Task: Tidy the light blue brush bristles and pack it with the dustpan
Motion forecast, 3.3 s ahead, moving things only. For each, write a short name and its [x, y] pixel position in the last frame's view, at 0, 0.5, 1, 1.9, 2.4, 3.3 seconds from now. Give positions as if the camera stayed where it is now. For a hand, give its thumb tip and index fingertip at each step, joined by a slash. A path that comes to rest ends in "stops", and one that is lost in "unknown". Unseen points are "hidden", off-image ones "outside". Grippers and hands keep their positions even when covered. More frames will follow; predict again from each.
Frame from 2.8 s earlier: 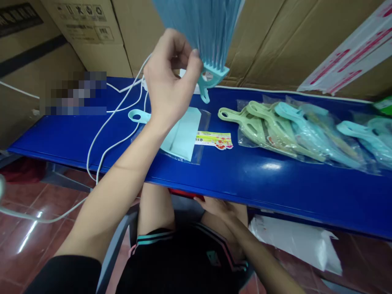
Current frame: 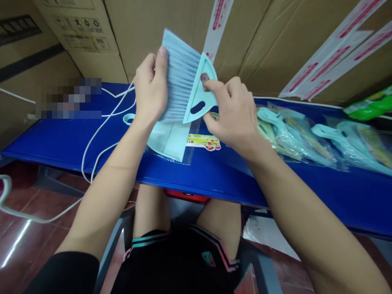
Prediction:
light blue hand brush: [191, 85] [189, 84] [186, 77] [197, 82] [205, 71] [190, 80]
left hand: [171, 53]/[157, 79] [167, 41]/[151, 78] [148, 40]/[144, 74] [174, 46]/[173, 77] unknown
right hand: [205, 108]/[202, 89] [206, 106]/[198, 89] [219, 84]/[224, 88] [258, 36]/[246, 97] [243, 50]/[244, 103] [224, 58]/[227, 97]

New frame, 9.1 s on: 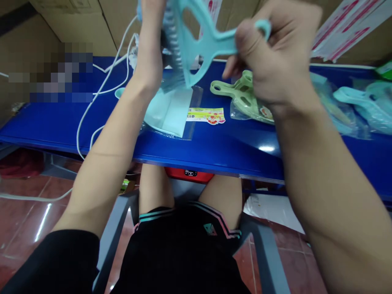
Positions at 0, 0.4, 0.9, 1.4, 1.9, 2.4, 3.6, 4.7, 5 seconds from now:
light blue hand brush: [185, 42] [177, 36] [195, 21] [207, 14] [177, 2] outside outside [194, 15] [196, 14]
right hand: [240, 15]/[251, 48] [212, 55]/[229, 68] outside/[259, 30] outside/[270, 11] [169, 202]/[169, 189] unknown

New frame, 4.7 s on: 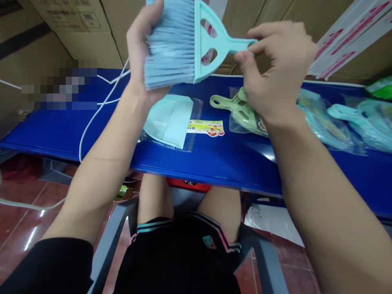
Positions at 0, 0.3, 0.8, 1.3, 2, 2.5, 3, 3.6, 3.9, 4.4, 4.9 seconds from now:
light blue hand brush: [196, 41] [198, 41] [208, 47] [198, 58] [183, 93] [186, 93] [193, 86] [197, 86] [197, 90] [203, 88] [204, 86]
right hand: [231, 58]/[239, 63] [227, 59]/[241, 64] [227, 74]/[239, 51] [201, 102]/[215, 75] [188, 121]/[205, 97] [204, 112]/[215, 102] [196, 94]/[219, 96] [199, 95]/[225, 91] [198, 99]/[225, 96] [201, 96]/[231, 94] [205, 98]/[229, 93]

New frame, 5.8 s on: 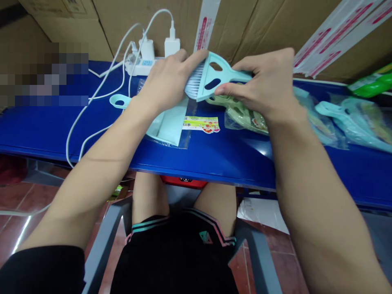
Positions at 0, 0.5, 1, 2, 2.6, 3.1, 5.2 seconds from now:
light blue hand brush: [205, 77] [203, 80] [202, 78] [201, 80] [200, 82] stops
left hand: [197, 92]/[206, 54] [193, 97]/[207, 68] [184, 91]/[192, 66] [184, 96]/[191, 73] [180, 97]/[190, 75] [178, 99]/[191, 79] [180, 97]/[191, 78]
right hand: [211, 82]/[225, 87] [220, 76]/[223, 87] [201, 84]/[220, 83] [199, 86]/[219, 85] [209, 87]/[222, 90] [204, 79]/[222, 88] unknown

